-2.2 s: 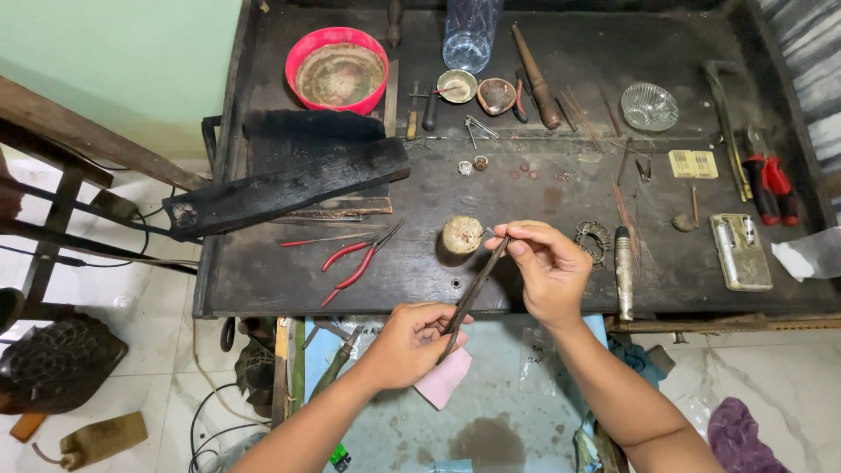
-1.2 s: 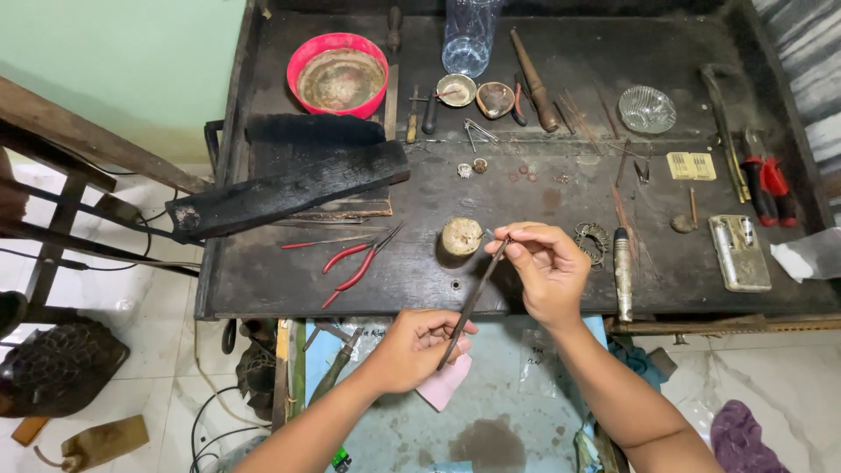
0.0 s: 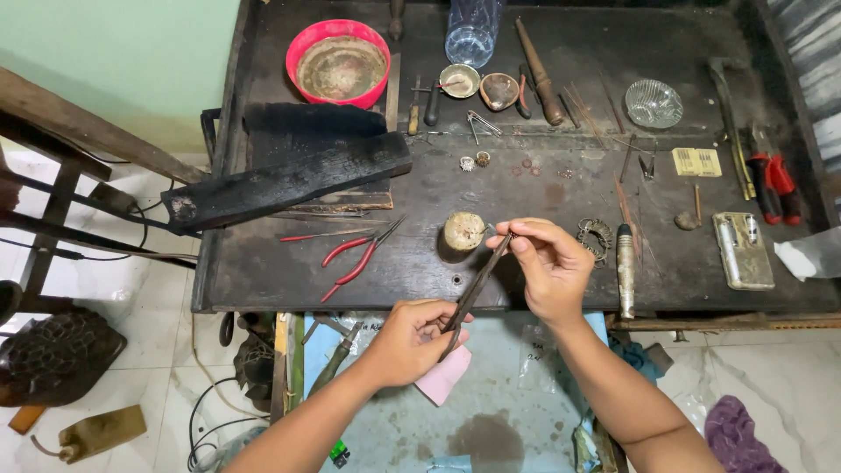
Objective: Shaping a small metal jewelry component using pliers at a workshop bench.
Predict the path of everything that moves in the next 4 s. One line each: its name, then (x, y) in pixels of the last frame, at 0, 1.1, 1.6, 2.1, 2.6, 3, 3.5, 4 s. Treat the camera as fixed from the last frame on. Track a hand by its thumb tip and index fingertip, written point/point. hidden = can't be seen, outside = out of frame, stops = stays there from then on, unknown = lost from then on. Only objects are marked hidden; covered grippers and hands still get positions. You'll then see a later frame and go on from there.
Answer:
dark metal scissor-style shears: (470, 293) (471, 294) (469, 294) (470, 294) (414, 246) (410, 254) (417, 246) (451, 274)
left hand: (465, 334)/(469, 329) (467, 337)/(471, 332) (465, 333)/(468, 331) (464, 332)/(468, 332) (404, 279)/(396, 263) (399, 280)/(382, 259) (416, 283)/(411, 268) (443, 312)/(445, 303)
right hand: (516, 242)/(512, 231) (519, 241)/(515, 230) (516, 240)/(512, 229) (519, 241)/(514, 230) (540, 219)/(534, 207) (500, 225)/(502, 211) (486, 267)/(482, 260) (503, 262)/(501, 256)

